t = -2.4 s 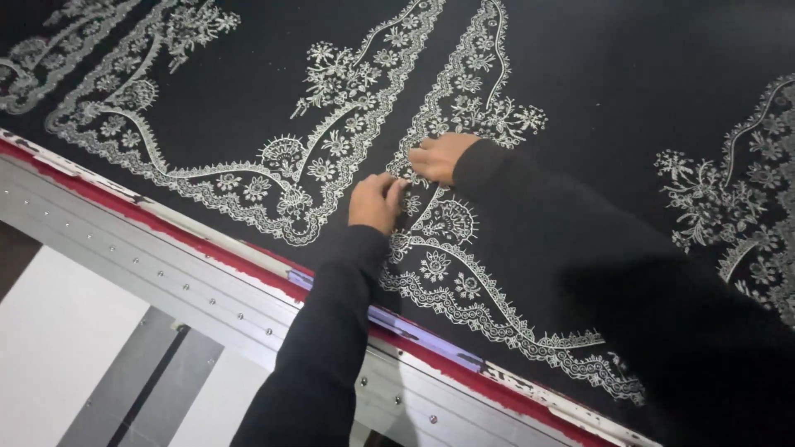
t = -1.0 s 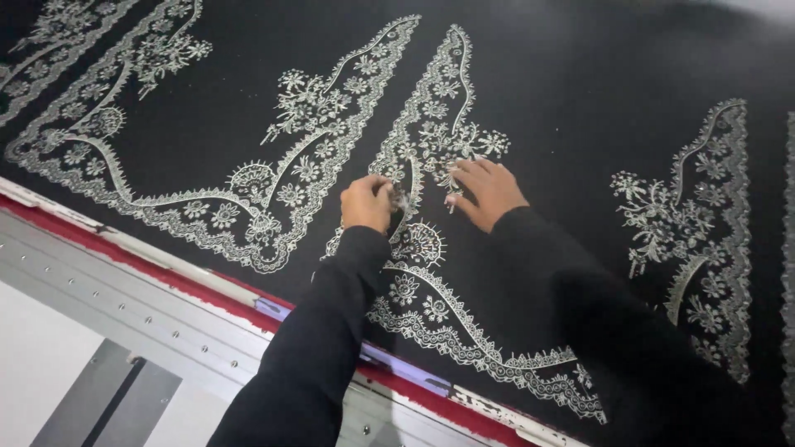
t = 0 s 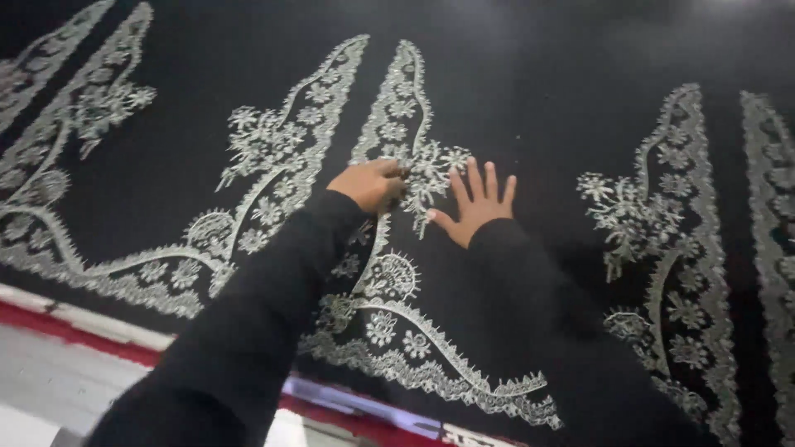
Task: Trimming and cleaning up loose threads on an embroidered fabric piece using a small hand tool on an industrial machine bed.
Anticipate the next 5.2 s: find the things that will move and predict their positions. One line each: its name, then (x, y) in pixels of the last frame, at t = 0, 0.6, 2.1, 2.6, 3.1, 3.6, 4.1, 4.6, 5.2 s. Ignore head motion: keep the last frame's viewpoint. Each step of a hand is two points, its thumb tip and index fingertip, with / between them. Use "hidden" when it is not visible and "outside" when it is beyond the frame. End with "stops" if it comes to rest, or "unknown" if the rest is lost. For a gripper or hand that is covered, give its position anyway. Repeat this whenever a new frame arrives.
small grey thread-cleaning tool: (402, 184) (414, 183) (413, 199) (361, 202) (368, 229) stops
left hand: (401, 195)/(398, 189) (396, 190)/(392, 190) (403, 195)/(402, 200) (358, 192)/(365, 192) (361, 227)/(356, 228) (379, 224)/(368, 226) (351, 213)/(348, 216) (349, 211)/(346, 207) (373, 216)/(369, 214)
right hand: (430, 213)/(453, 173) (430, 217)/(455, 175) (431, 217)/(454, 176) (431, 216)/(454, 175) (431, 209)/(455, 171) (393, 228)/(392, 195) (390, 227)/(391, 194) (388, 229)/(392, 196) (401, 231)/(390, 193)

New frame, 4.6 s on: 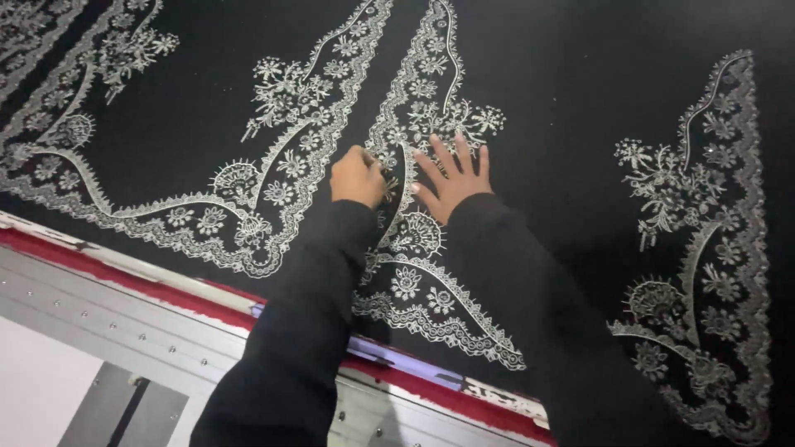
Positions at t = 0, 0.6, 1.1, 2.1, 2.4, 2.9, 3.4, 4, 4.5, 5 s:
small grey thread-cleaning tool: (386, 186) (390, 184) (394, 182) (330, 187) (333, 197) (300, 168) (309, 165) (319, 161) (322, 165) (310, 168)
left hand: (374, 167)/(370, 164) (397, 174)/(394, 172) (394, 165)/(379, 169) (324, 173)/(326, 179) (335, 196)/(335, 187) (286, 165)/(293, 165) (294, 149)/(292, 146) (309, 150)/(295, 149) (307, 150)/(294, 147) (295, 160)/(302, 166)
right hand: (413, 187)/(417, 154) (425, 191)/(416, 151) (412, 186)/(418, 153) (373, 200)/(396, 155) (356, 206)/(369, 163) (353, 200)/(364, 164) (354, 202)/(366, 166) (351, 199)/(365, 163) (336, 202)/(347, 161) (339, 203)/(349, 162)

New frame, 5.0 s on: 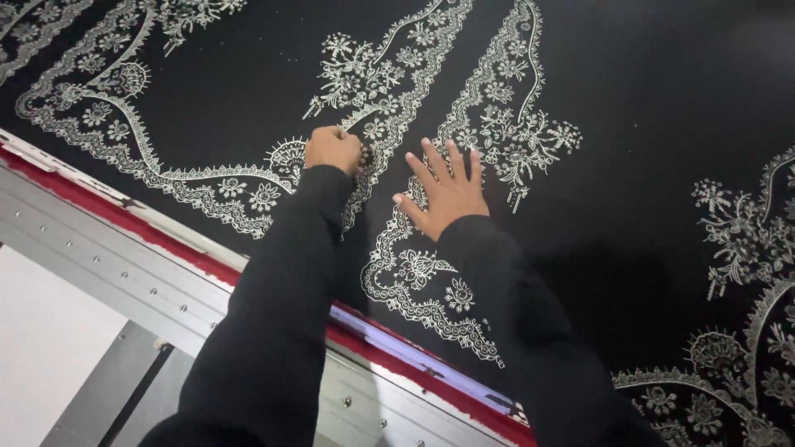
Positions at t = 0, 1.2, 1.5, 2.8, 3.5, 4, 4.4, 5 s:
small grey thread-cleaning tool: (365, 156) (326, 192) (321, 190) (322, 193) (318, 190) (320, 170) (334, 183) (348, 170)
left hand: (352, 146)/(358, 152) (330, 186)/(334, 186) (331, 185)/(332, 183) (331, 185)/(330, 187) (318, 179)/(323, 173) (306, 151)/(312, 148) (329, 177)/(331, 174) (346, 168)/(343, 168)
right hand: (396, 199)/(411, 157) (354, 161)/(350, 166) (352, 168)/(348, 161) (351, 166)/(347, 168) (339, 173)/(335, 171) (331, 166)/(324, 161) (382, 161)/(385, 157) (393, 172)/(394, 172)

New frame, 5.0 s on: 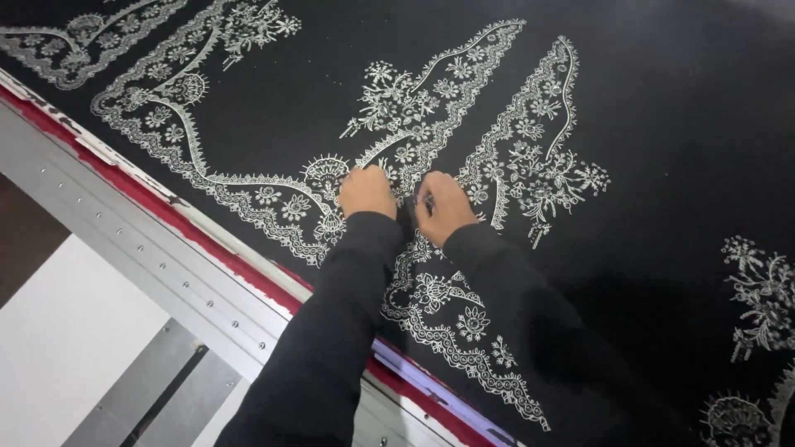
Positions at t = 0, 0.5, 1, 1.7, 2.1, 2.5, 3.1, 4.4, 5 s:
small grey thread-cleaning tool: (378, 193) (389, 185) (378, 176) (380, 197) (379, 197) (366, 221) (405, 182) (536, 216) (537, 199)
left hand: (377, 191)/(374, 190) (380, 187)/(374, 187) (372, 171)/(370, 180) (382, 194)/(383, 193) (378, 184)/(374, 187) (357, 201)/(358, 203) (402, 169)/(398, 164) (537, 223)/(535, 196) (529, 214)/(531, 206)
right hand: (421, 199)/(423, 200) (423, 202)/(424, 199) (421, 203)/(419, 200) (423, 200)/(423, 194) (423, 202)/(423, 198) (424, 202)/(424, 200) (410, 177)/(403, 166) (616, 208)/(611, 199) (621, 216)/(611, 217)

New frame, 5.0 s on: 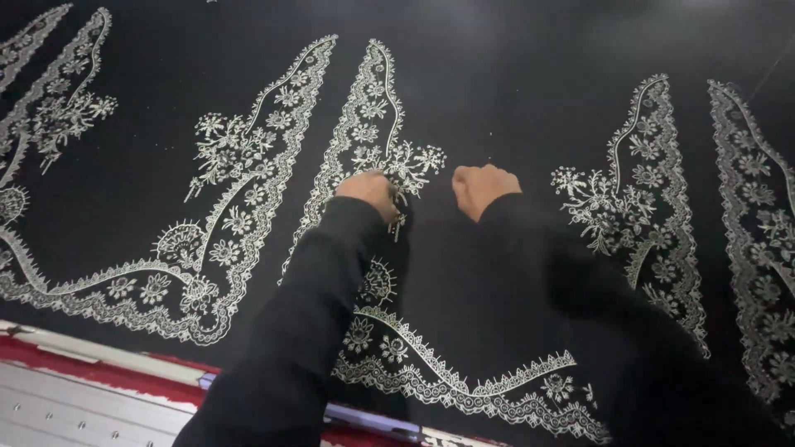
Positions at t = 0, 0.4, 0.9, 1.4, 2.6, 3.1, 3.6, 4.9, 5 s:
small grey thread-cleaning tool: (394, 192) (374, 188) (386, 190) (371, 183) (327, 200) (327, 192) (329, 197) (350, 192) (362, 205)
left hand: (390, 208)/(393, 200) (371, 202)/(377, 180) (386, 186)/(383, 184) (372, 194)/(369, 187) (329, 214)/(318, 200) (315, 199)/(317, 196) (327, 209)/(319, 197) (348, 195)/(351, 166) (363, 215)/(367, 186)
right hand: (463, 183)/(461, 186) (369, 234)/(365, 242) (433, 155)/(428, 162) (446, 128)/(452, 122) (384, 129)/(375, 128) (370, 130)/(378, 127) (372, 135)/(376, 137) (354, 189)/(358, 187) (358, 203)/(361, 195)

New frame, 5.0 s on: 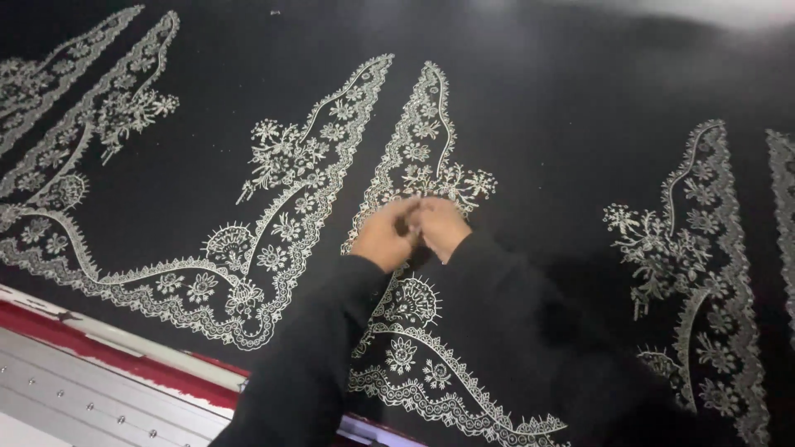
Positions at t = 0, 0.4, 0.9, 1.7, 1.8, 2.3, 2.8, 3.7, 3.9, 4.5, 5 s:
small grey thread-cleaning tool: (410, 220) (417, 209) (466, 234) (674, 291) (695, 287) (760, 282) (664, 219) (645, 205) (674, 206) (668, 213) (671, 227)
left hand: (414, 231)/(419, 202) (408, 216)/(416, 209) (475, 234)/(472, 229) (687, 284)/(672, 298) (720, 282)/(683, 295) (776, 284)/(742, 271) (669, 215)/(659, 215) (651, 199)/(635, 208) (684, 207)/(662, 207) (671, 205)/(648, 211) (662, 213)/(665, 227)
right hand: (403, 217)/(406, 209) (412, 225)/(420, 200) (465, 229)/(471, 222) (681, 295)/(678, 281) (704, 291)/(698, 285) (772, 287)/(759, 278) (781, 253)/(764, 251) (753, 259)/(764, 259) (757, 260)/(767, 261) (755, 258)/(767, 260) (757, 257)/(775, 260)

